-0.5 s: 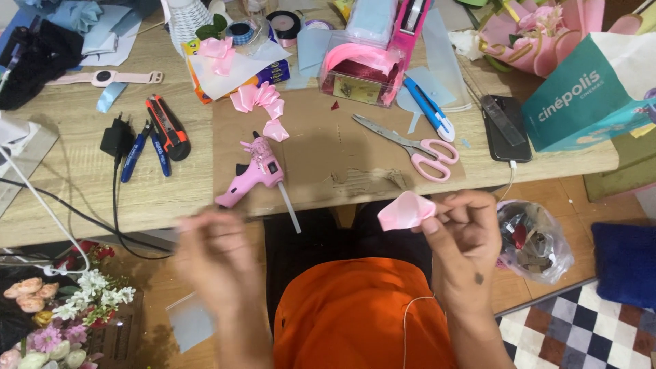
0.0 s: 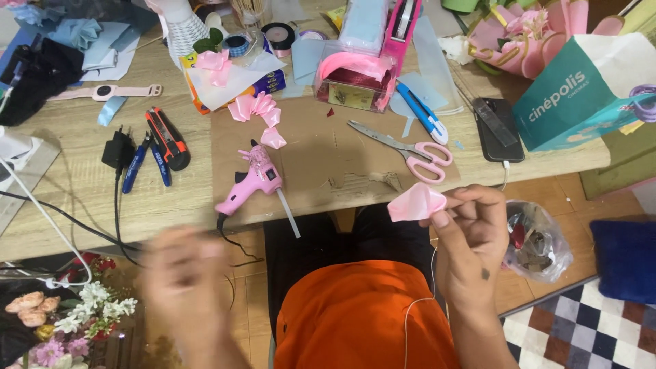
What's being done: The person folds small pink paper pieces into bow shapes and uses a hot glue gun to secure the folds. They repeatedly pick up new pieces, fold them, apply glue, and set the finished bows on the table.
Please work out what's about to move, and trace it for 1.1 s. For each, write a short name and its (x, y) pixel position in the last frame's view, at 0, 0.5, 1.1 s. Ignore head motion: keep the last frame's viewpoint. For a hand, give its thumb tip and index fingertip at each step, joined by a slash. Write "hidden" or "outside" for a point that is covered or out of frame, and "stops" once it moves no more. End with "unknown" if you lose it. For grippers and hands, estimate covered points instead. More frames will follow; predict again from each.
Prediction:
folded pink ribbon petal: (415, 203) (375, 222) (372, 187)
left hand: (219, 257)/(206, 241) (358, 232)/(363, 243) (271, 221)/(278, 232)
right hand: (435, 215)/(459, 199) (393, 234)/(403, 206) (387, 195)/(391, 189)

